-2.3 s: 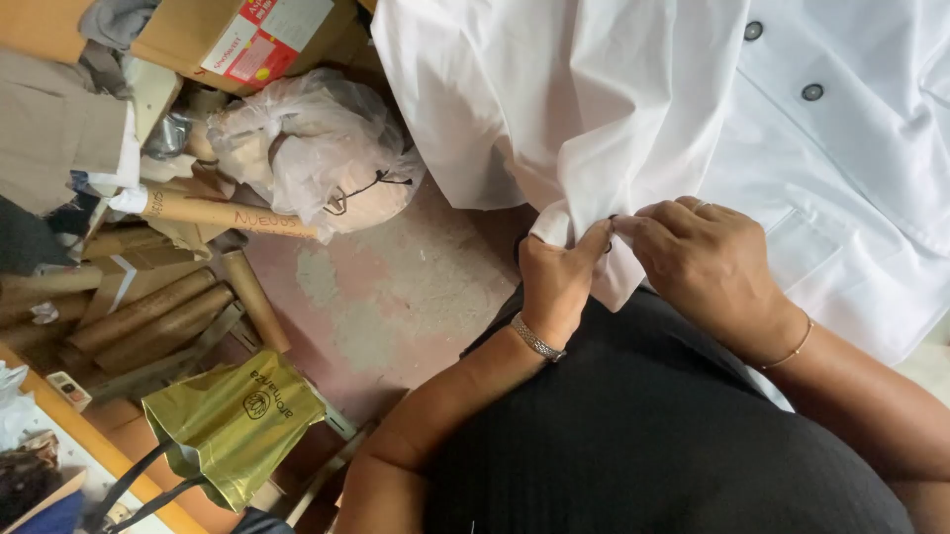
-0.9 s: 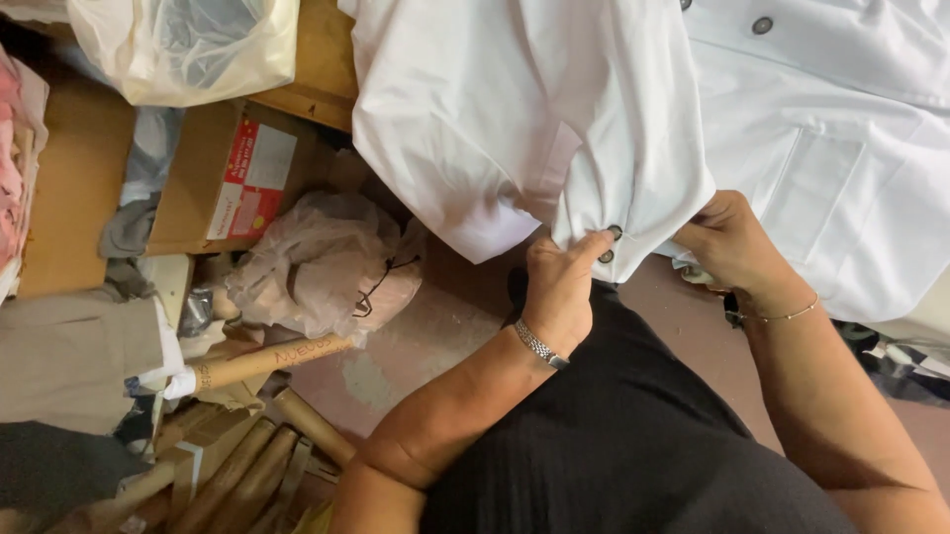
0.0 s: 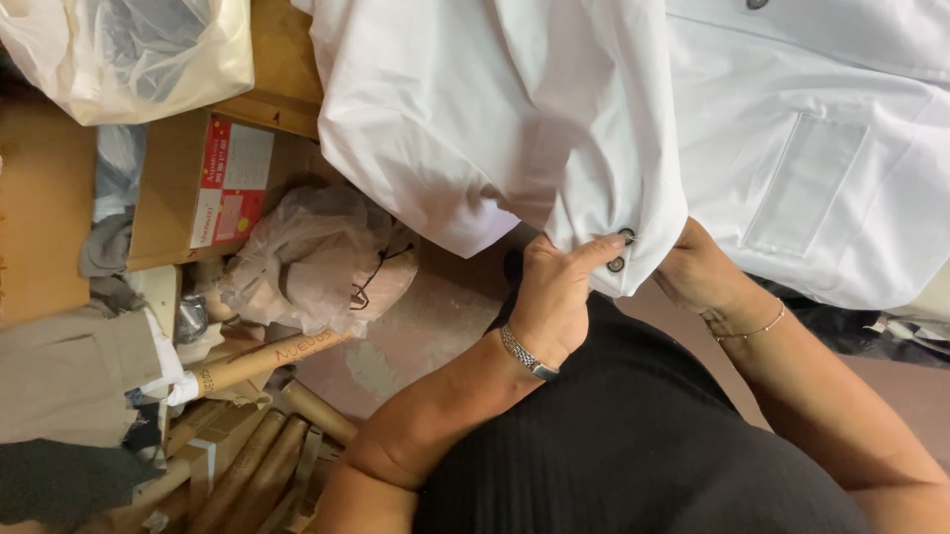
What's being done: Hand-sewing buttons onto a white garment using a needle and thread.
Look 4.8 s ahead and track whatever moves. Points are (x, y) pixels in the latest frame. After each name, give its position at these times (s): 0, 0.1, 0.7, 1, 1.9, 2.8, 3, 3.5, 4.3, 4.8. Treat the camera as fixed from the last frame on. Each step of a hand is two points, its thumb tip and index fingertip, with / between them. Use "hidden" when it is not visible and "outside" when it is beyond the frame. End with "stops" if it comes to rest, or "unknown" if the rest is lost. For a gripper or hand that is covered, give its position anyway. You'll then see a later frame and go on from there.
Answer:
white jacket with dark buttons: (609, 122) (608, 120) (619, 123) (615, 126) (603, 129) (588, 136) stops
sewing needle with thread: hidden hidden hidden hidden hidden hidden hidden (607, 240) (615, 243) (654, 271)
left hand: (635, 240)/(618, 216) (637, 232)/(617, 205) (628, 242)/(620, 224) (628, 246)/(618, 235) (627, 236)/(607, 215) (615, 239)/(605, 232) (608, 240)/(606, 243) (606, 239)/(602, 247) (604, 241)/(600, 238) (604, 240)/(596, 234)
right hand: (636, 229)/(623, 225) (639, 238)/(625, 237) (758, 229)/(753, 210) (806, 257)/(844, 183) (615, 257)/(611, 263) (658, 249)/(655, 246) (697, 263)/(710, 239) (632, 250)/(612, 240) (628, 250)/(619, 229) (673, 279)/(658, 282)

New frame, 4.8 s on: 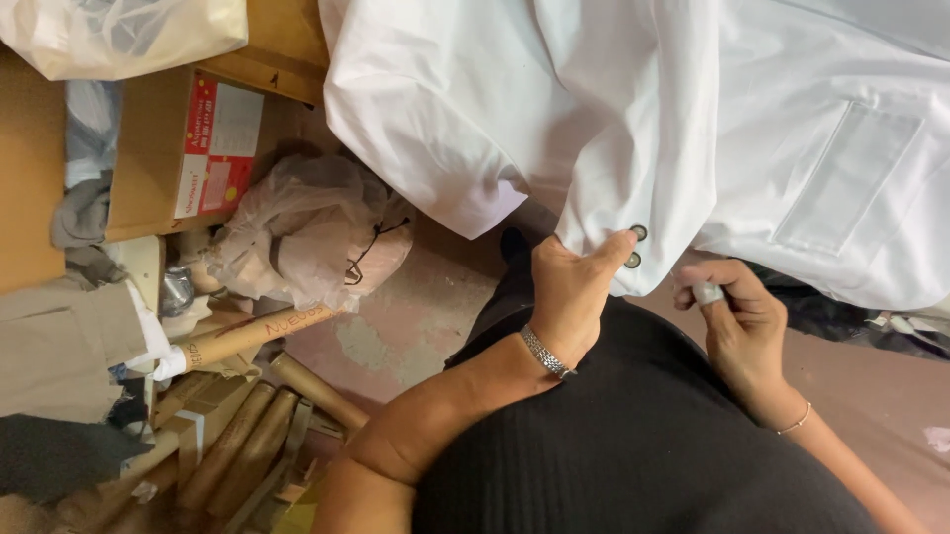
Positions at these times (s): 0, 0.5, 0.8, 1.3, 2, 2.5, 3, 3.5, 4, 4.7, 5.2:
sewing needle with thread: (681, 268) (696, 258) (642, 238) (640, 235) (670, 280) (682, 272) hidden hidden hidden hidden hidden
right hand: (702, 279)/(685, 280) (728, 288)/(689, 280) (654, 245)/(648, 231) (653, 242)/(649, 223) (727, 286)/(727, 276) (734, 280)/(724, 276) (637, 261)/(635, 260) (624, 234)/(626, 222) (622, 233)/(624, 217) (631, 233)/(635, 211) (636, 236)/(642, 211)

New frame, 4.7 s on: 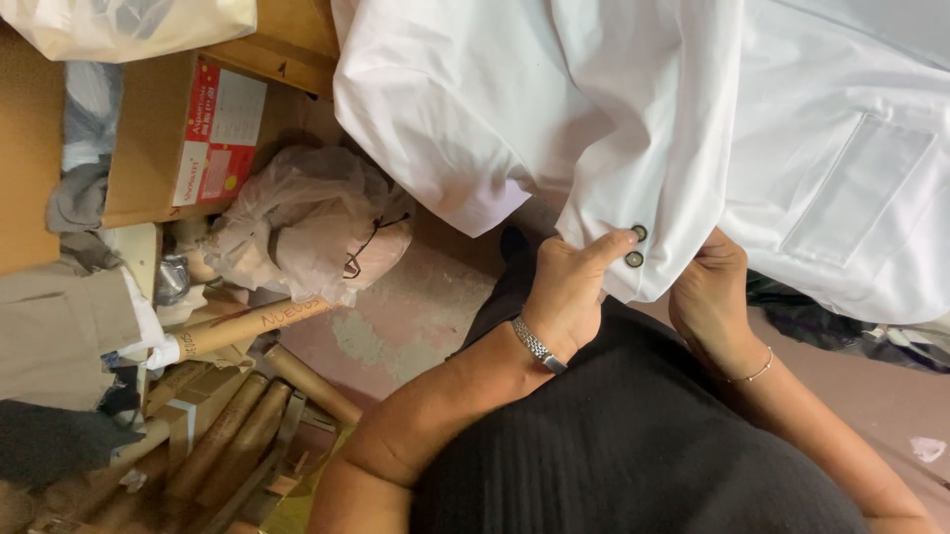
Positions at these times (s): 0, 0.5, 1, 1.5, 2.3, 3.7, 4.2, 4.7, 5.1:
sewing needle with thread: hidden hidden hidden (629, 230) (630, 220) (684, 278) hidden hidden hidden
left hand: (647, 231)/(626, 219) (651, 229)/(627, 218) (648, 231)/(628, 220) (633, 232)/(626, 223) (619, 223)/(613, 221) (632, 225)/(628, 216) (659, 227)/(633, 224) (653, 237)/(635, 216) (676, 229)/(645, 207)
right hand: (638, 237)/(644, 216) (644, 241)/(650, 215) (652, 245)/(660, 218) (688, 232)/(638, 224) (663, 224)/(645, 211) (698, 295)/(702, 301) (683, 217)/(665, 213) (683, 207)/(667, 200) (682, 223)/(668, 216)

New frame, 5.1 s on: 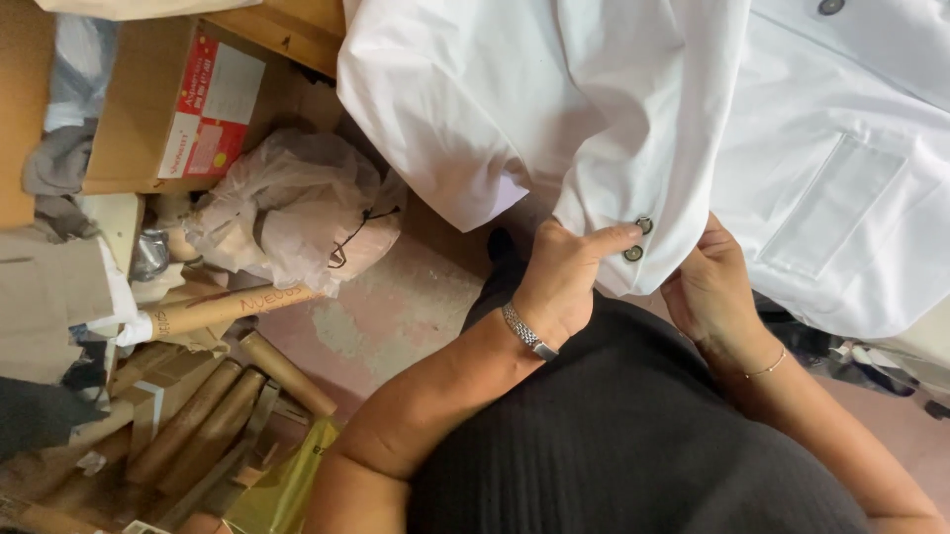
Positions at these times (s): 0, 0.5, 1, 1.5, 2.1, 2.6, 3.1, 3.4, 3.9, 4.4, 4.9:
left hand: (664, 230)/(636, 208) (654, 232)/(626, 210) (645, 235)/(633, 225) (636, 233)/(629, 221) (643, 228)/(620, 210) (653, 223)/(629, 206) (664, 219)/(646, 194) (674, 222)/(648, 200) (663, 224)/(638, 202) (651, 226)/(630, 210) (643, 222)/(625, 206)
right hand: (670, 228)/(656, 221) (655, 230)/(643, 225) (851, 231)/(843, 232) (845, 259)/(830, 268) (628, 241)/(622, 241) (646, 273)/(644, 269) (652, 283)/(635, 263) (651, 266)/(648, 253) (651, 252)/(646, 245) (684, 233)/(677, 230) (670, 247)/(663, 246)

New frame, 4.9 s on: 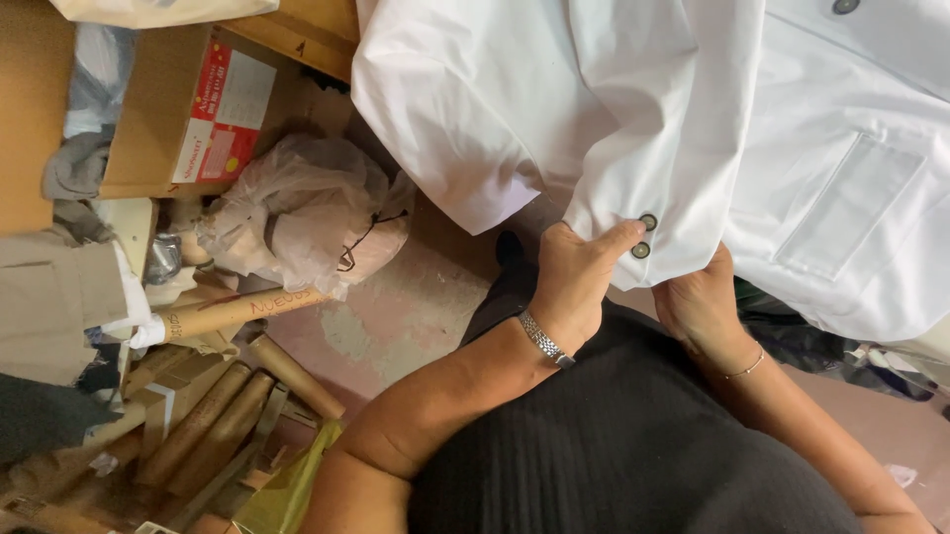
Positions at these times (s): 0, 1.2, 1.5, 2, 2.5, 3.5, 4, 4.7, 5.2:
left hand: (653, 225)/(635, 210) (650, 228)/(637, 229) (643, 233)/(631, 235) (641, 236)/(630, 238) (654, 232)/(644, 233) (633, 223)/(625, 228) (628, 223)/(619, 239) (622, 225)/(615, 216) (628, 230)/(617, 218)
right hand: (680, 250)/(672, 249) (663, 229)/(651, 227) (683, 224)/(670, 221) (687, 221)/(681, 209) (661, 230)/(653, 232) (640, 226)/(636, 206) (823, 175)/(811, 173) (703, 207)/(666, 205) (657, 219)/(664, 210)

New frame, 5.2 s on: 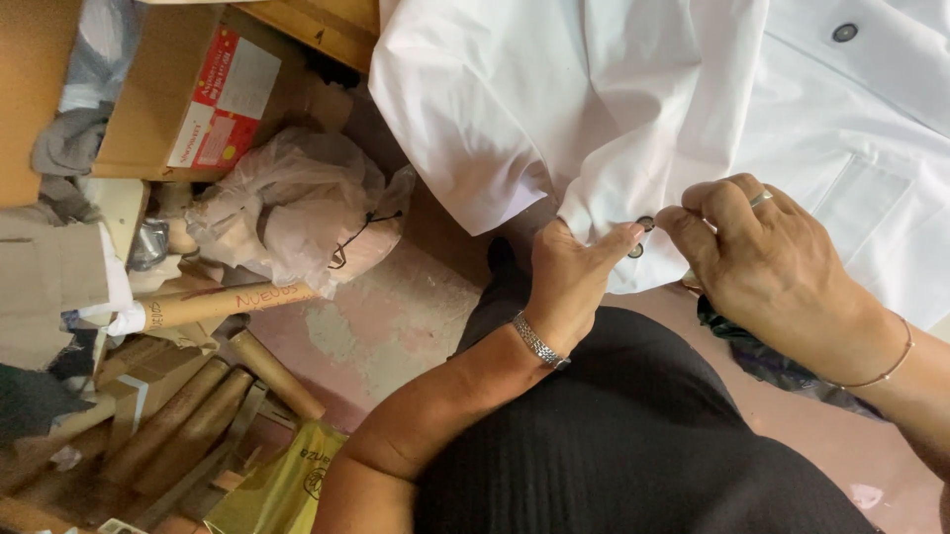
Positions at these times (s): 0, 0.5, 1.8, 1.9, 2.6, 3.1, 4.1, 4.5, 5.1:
white jacket with dark buttons: (656, 116) (660, 116) (671, 120) (674, 122) (683, 121) stops
left hand: (644, 228)/(633, 215) (648, 225)/(634, 221) (669, 235)/(647, 221) (672, 234)/(650, 220) (677, 235)/(672, 222) (682, 224)/(665, 199) (682, 230)/(659, 210) (684, 229)/(665, 211) (693, 231)/(675, 220)
right hand: (674, 217)/(683, 208) (679, 217)/(667, 235) (670, 225)/(662, 238) (661, 232)/(653, 243) (857, 268)/(843, 273) (762, 263)/(771, 265) (668, 249)/(665, 239) (680, 247)/(677, 244) (690, 239)/(687, 243)

